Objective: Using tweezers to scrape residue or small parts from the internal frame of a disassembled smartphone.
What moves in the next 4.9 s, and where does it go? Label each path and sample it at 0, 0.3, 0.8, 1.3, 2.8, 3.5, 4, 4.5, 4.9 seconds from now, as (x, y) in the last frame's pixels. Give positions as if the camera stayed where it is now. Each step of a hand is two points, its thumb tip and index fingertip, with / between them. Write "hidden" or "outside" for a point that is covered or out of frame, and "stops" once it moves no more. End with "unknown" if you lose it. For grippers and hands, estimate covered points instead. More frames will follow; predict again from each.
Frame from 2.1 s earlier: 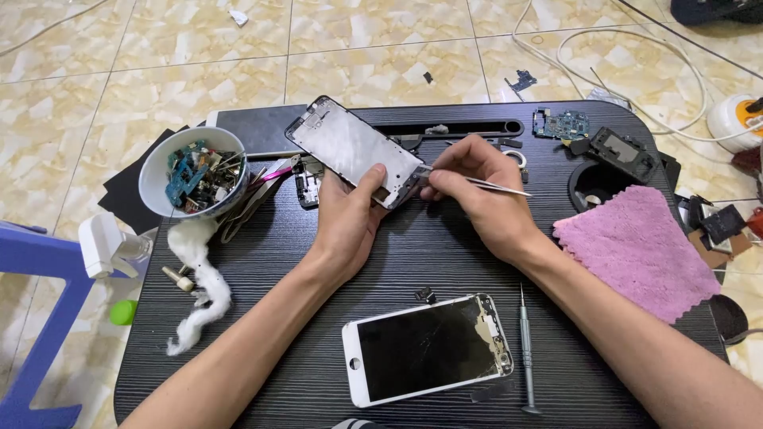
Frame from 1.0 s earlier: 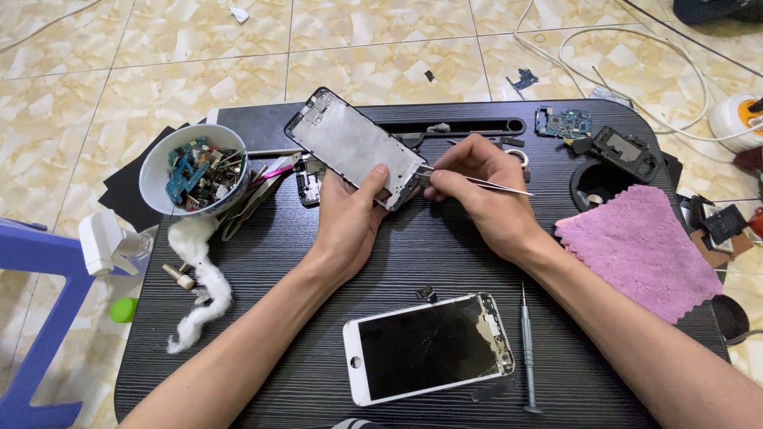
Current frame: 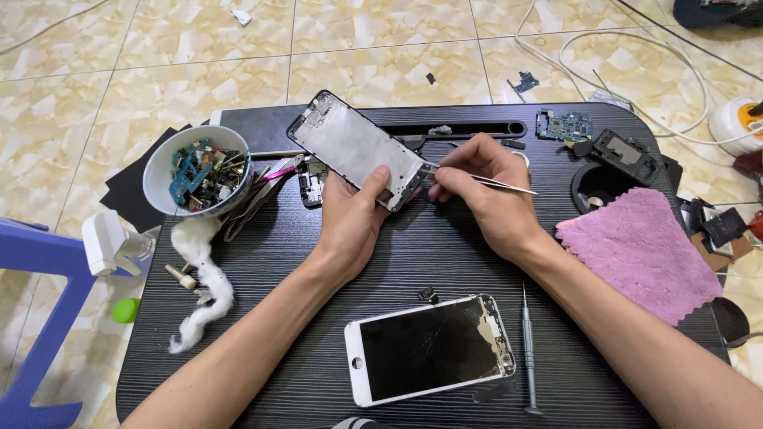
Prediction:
right hand: (439, 172)/(441, 164) (443, 169)/(446, 161) (441, 172)/(442, 164) (435, 178)/(436, 169) (427, 185)/(428, 176) (427, 185)/(428, 176) (428, 183)/(430, 173) (435, 176)/(436, 168) (434, 178)/(435, 169)

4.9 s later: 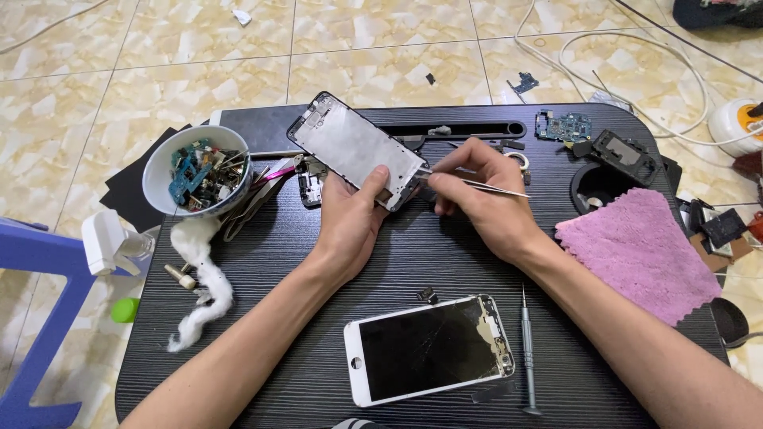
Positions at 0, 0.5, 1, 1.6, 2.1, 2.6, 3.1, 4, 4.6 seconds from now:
phone frame with silver metal backplate: (358, 151) (357, 152) (391, 160) (424, 225) (417, 218) (415, 221) (423, 216) (417, 226) (416, 227)
metal tweezers: (475, 184) (487, 174) (497, 160) (498, 159) (490, 171) (477, 173) (461, 182) (478, 171) (482, 171)
left hand: (390, 158)/(376, 153) (385, 162)/(376, 155) (330, 138)/(379, 138) (413, 179)/(443, 188) (432, 202)/(420, 172) (418, 197)/(409, 167) (413, 189)/(406, 160) (418, 197)/(422, 162) (419, 198)/(418, 163)
right hand: (434, 179)/(435, 169) (456, 144)/(445, 156) (451, 153)/(466, 140) (454, 147)/(473, 138) (451, 152)/(454, 146) (441, 164)/(452, 155) (427, 172)/(437, 161) (451, 160)/(457, 152) (449, 165)/(455, 157)

